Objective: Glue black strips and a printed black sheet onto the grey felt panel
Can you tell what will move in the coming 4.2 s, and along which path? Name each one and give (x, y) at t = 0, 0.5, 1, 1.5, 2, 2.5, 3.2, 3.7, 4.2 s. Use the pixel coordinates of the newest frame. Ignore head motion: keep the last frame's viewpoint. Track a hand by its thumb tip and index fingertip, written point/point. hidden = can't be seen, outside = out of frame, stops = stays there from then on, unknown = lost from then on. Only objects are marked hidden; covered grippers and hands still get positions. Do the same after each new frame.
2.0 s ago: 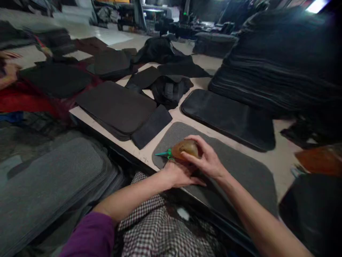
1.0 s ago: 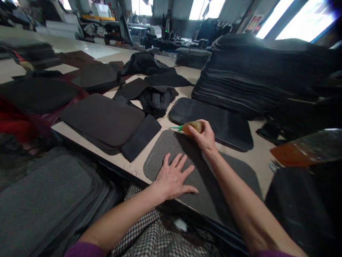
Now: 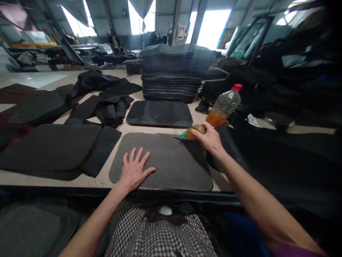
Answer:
glue squeeze bottle with green nozzle: (194, 132) (227, 138) (138, 170) (138, 174) (199, 180) (229, 186) (251, 193) (276, 192) (247, 159)
left hand: (153, 168)/(149, 153) (147, 165)/(147, 154) (113, 169)/(111, 169) (116, 171)/(112, 169) stops
right hand: (191, 130)/(197, 127) (227, 134)/(233, 131) (139, 168)/(145, 159) (137, 172)/(145, 163) (196, 177)/(200, 170) (230, 182)/(227, 177) (251, 192)/(248, 184) (271, 187)/(271, 181) (242, 158)/(249, 153)

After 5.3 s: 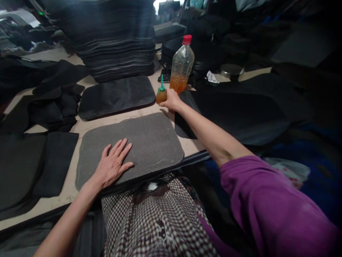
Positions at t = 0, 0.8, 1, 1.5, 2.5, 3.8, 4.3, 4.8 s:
grey felt panel: (133, 148) (125, 145) (124, 145) (125, 146) stops
left hand: (132, 162)/(132, 145) (155, 166)/(155, 165) (162, 160)/(160, 162) (162, 159)/(161, 162) (163, 162)/(163, 161) unknown

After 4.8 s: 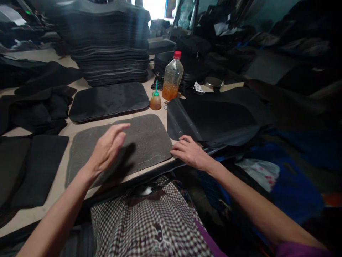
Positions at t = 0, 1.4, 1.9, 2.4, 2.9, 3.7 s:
large black sheet: (214, 120) (214, 120) (214, 120) (214, 120) (214, 120) (221, 117)
left hand: (128, 138)/(132, 127) (139, 149)/(141, 134) (139, 149)/(141, 134) (134, 146)/(138, 134) (99, 154)/(103, 146) (143, 139)/(143, 137)
right hand: (175, 153)/(171, 153) (175, 157)/(175, 157) (180, 159)/(171, 157) (181, 161)/(176, 158) (181, 160)/(175, 156) (198, 126)/(194, 122)

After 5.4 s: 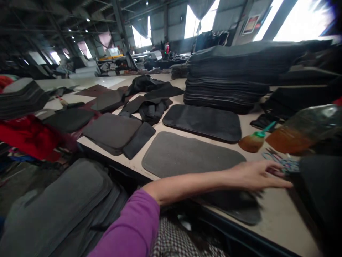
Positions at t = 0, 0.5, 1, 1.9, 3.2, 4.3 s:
black fabric strip: hidden (141, 136) (129, 110) (217, 229) (220, 173) (218, 174)

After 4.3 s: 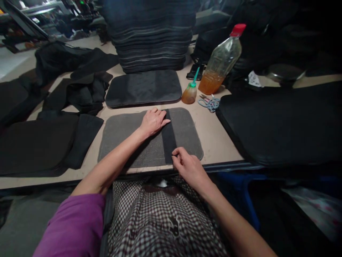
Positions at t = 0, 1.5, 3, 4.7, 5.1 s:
black fabric strip: hidden (56, 133) (125, 143) (122, 140) (124, 140)
left hand: (170, 121)/(165, 116) (50, 130)/(53, 127) (123, 116)/(123, 119) (128, 123)/(127, 119) (128, 125)/(127, 120)
right hand: (175, 156)/(173, 155) (150, 167)/(147, 160) (128, 157)/(128, 156) (124, 161)/(123, 161) (125, 165)/(124, 164)

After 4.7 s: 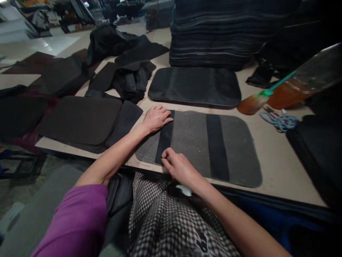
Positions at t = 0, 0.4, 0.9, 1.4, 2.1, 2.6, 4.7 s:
black fabric strip: (165, 137) (168, 137) (172, 143) (172, 143) (172, 143) hidden hidden
right hand: (166, 159)/(163, 159) (166, 165)/(163, 163) (184, 195)/(175, 185) (282, 248)/(263, 233) (232, 247)/(226, 239) outside unknown

